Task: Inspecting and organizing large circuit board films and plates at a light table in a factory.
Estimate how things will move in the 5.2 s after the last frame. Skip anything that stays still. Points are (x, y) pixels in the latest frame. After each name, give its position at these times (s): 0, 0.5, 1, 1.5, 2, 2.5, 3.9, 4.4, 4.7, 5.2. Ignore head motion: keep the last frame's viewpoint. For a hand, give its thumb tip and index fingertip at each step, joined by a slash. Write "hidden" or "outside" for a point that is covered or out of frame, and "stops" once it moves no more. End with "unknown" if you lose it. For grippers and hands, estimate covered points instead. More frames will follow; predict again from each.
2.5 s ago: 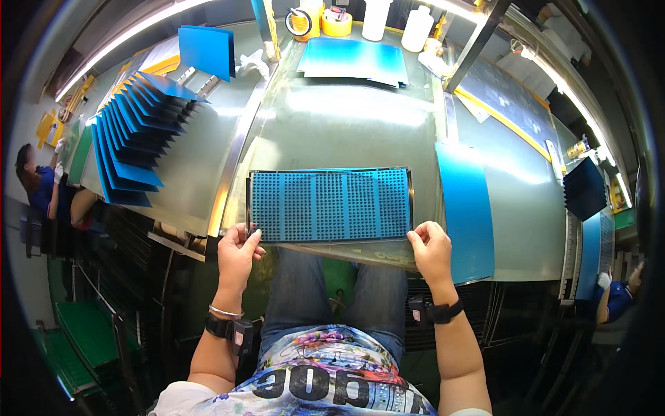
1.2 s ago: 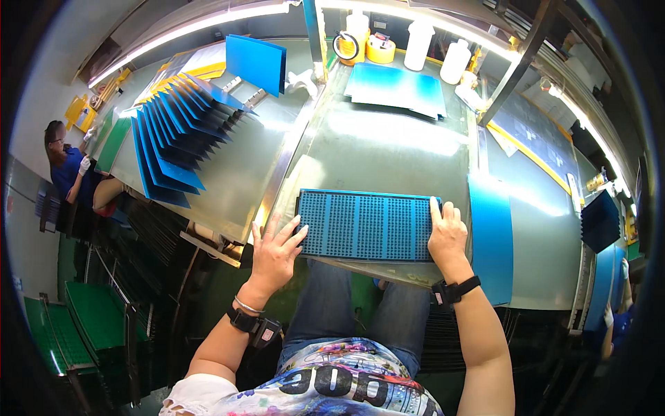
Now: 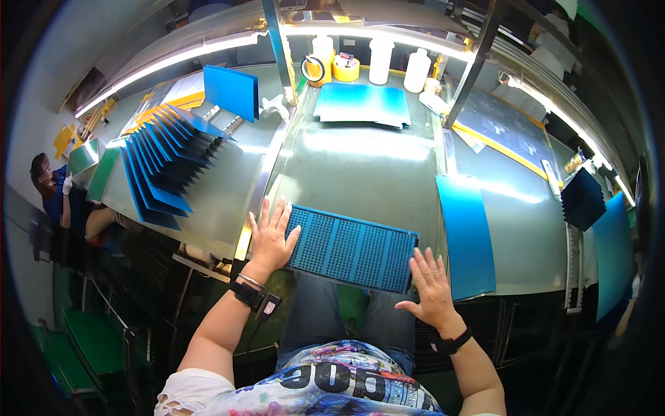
small blue plate: (351, 249) (362, 239) stops
small blue plate: (467, 236) (467, 236) (466, 253) (486, 243) (460, 249) (387, 201) hidden hidden hidden hidden
small dot-patterned circuit film: hidden hidden hidden (491, 246) (464, 252) (513, 193) (398, 237) (370, 229) (365, 241) (365, 242)
left hand: (298, 231)/(287, 206) (248, 235)/(231, 180) (339, 268)/(336, 235) (447, 250)/(470, 266) (435, 251)/(463, 270) (372, 214)/(373, 219) (282, 204)/(289, 234) (300, 242)/(301, 242) (295, 243)/(295, 245) (296, 245)/(295, 246)
right hand: (401, 300)/(413, 263) (430, 248)/(432, 237) (502, 309)/(508, 313) (487, 315)/(487, 300) (452, 306)/(449, 305) (546, 286)/(545, 280) (493, 279)/(492, 270) (449, 267)/(452, 260) (423, 282)/(429, 283) (419, 282)/(430, 283)

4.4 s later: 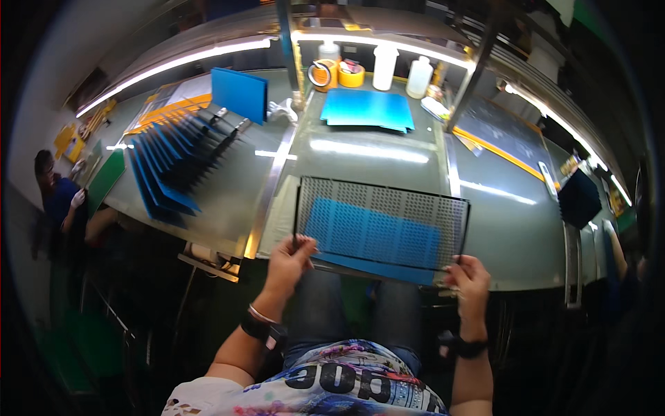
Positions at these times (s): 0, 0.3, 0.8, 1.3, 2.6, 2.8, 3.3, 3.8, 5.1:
small blue plate: (372, 239) (372, 239) (372, 239) (372, 239) (372, 239) (372, 239) (372, 239) (372, 239) (509, 184)
small dot-patterned circuit film: (380, 228) (374, 241) (374, 242) (375, 241) (372, 241) (370, 241) (372, 243) (372, 249) (497, 181)
left hand: (312, 241)/(313, 242) (306, 243)/(305, 245) (306, 245)/(305, 246) (307, 243)/(305, 242) (308, 249)/(319, 235) (308, 249)/(318, 236) (332, 219)/(323, 198) (328, 222)/(314, 199) (304, 240)/(294, 217)
right hand: (455, 265)/(458, 258) (429, 280)/(435, 281) (426, 281)/(436, 282) (426, 281)/(437, 281) (435, 256)/(439, 237) (440, 251)/(442, 229) (438, 252)/(439, 229) (428, 290)/(433, 268) (540, 266)/(536, 252)

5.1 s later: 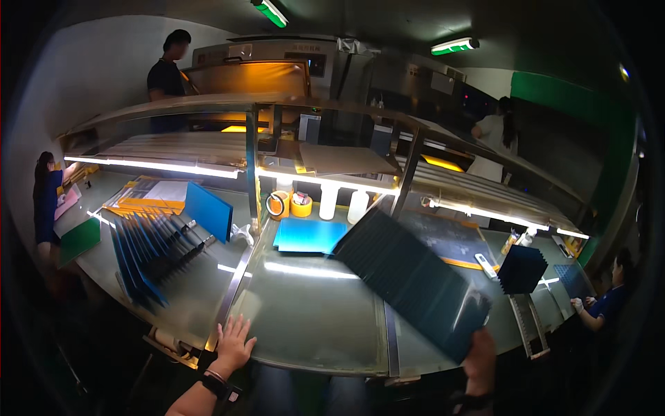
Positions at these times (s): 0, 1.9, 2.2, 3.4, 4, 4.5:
left hand: (255, 340)/(247, 321) (237, 328)/(235, 311) (279, 356)/(273, 331) (348, 376)/(363, 348) (334, 376)/(365, 349) (339, 378)/(363, 348)
right hand: (467, 335)/(461, 326) outside outside outside stops

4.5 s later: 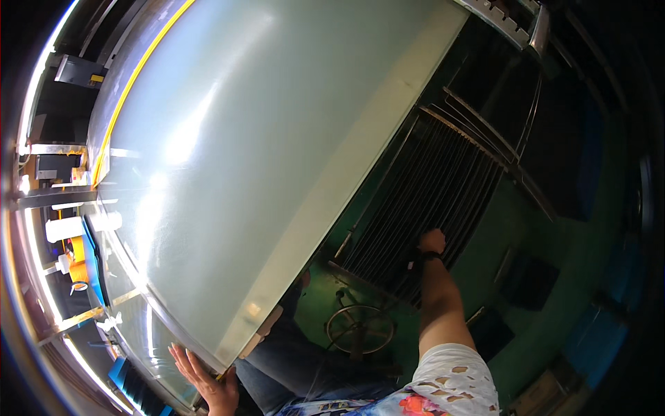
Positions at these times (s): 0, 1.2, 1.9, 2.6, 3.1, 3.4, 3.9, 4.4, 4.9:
large blue plate: hidden (489, 357) (165, 347) (138, 397) (174, 350) (180, 337) (177, 330) (177, 341) (178, 340)
left hand: (229, 368)/(187, 349) (224, 407)/(228, 381) (187, 393)/(191, 377) (168, 415)/(165, 394) (190, 387)/(190, 381) (188, 377)/(192, 374) (200, 372)/(204, 367) (203, 376)/(208, 371) (205, 400)/(222, 399)
right hand: (426, 233)/(430, 236) outside outside/(211, 407) unknown

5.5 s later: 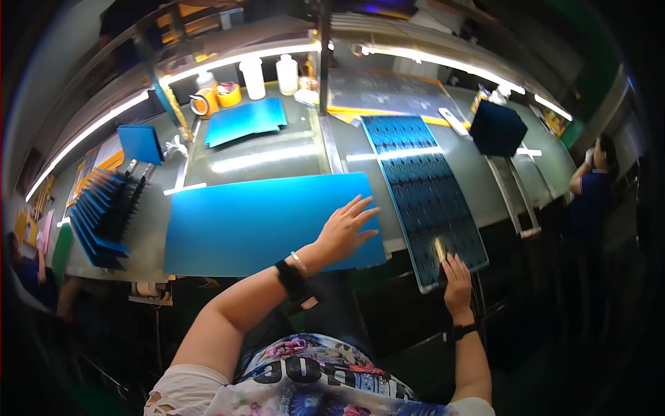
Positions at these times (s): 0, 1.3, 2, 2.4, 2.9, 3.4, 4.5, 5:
large blue plate: (424, 196) (402, 174) stops
large dark circuit film: (424, 196) (519, 161) (355, 221) (305, 208) (276, 226) (263, 230) (254, 232) (262, 229)
left hand: (375, 233)/(377, 210) (393, 251)/(391, 209) (225, 190)/(257, 187) (160, 208)/(185, 215) (159, 258)/(158, 257) (152, 276)/(151, 275) (173, 271)/(166, 271) (171, 271)/(174, 257)
right hand: (450, 275)/(446, 260) (559, 166)/(557, 153) (466, 273)/(464, 267) (415, 244)/(412, 242) (389, 261)/(392, 265) (380, 256)/(386, 259) (398, 252)/(401, 256) (377, 200)/(374, 181)

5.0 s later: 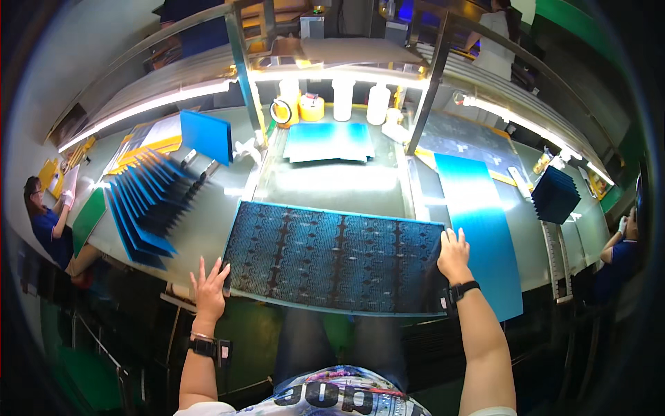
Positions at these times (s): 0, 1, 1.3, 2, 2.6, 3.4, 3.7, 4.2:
large blue plate: (335, 260) (335, 260) (335, 260) (335, 260) (334, 290) (331, 304) (332, 307) (371, 221)
large dark circuit film: (335, 260) (341, 260) (341, 259) (342, 263) (335, 290) (330, 305) (331, 309) (372, 222)
left hand: (221, 282)/(228, 267) (253, 214)/(240, 201) (255, 211)/(241, 198) (240, 219)/(226, 204) (219, 269)/(207, 251) (225, 301)/(229, 306) (221, 326)/(223, 332) (155, 205)/(186, 206)
right hand: (445, 250)/(445, 231) (443, 245)/(445, 221) (443, 243)/(448, 221) (453, 317)/(452, 311) (437, 341)/(436, 339) (458, 319)/(453, 319) (452, 315)/(450, 321) (503, 322)/(495, 312)

